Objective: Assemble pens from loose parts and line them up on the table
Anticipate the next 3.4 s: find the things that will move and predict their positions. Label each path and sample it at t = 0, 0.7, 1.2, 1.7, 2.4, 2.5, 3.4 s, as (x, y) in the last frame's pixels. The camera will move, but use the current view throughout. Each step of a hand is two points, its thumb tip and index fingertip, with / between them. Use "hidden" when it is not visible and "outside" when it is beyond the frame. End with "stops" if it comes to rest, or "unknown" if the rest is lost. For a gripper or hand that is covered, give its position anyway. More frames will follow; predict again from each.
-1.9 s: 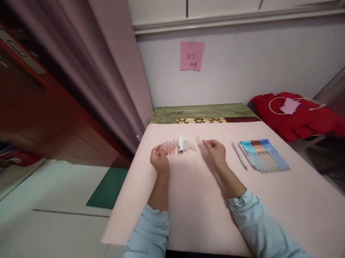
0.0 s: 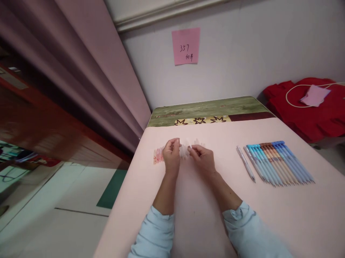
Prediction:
thin white pen refill: (182, 146) (205, 137) (206, 139) (205, 139) (201, 141) (198, 143) (173, 147)
translucent pale pen barrel: hidden (186, 151) (186, 151) (193, 151) (192, 157) (192, 156) (179, 152)
left hand: (179, 142)/(181, 142) (187, 157)/(184, 146) (192, 158)/(182, 145) (195, 160)/(193, 149) (194, 161)/(195, 158) (193, 160)/(194, 158) (183, 154)/(179, 153)
right hand: (190, 149)/(189, 149) (203, 140)/(200, 145) (203, 140)/(201, 139) (204, 139)/(201, 139) (200, 142)/(196, 142) (198, 143)/(195, 143) (184, 158)/(183, 152)

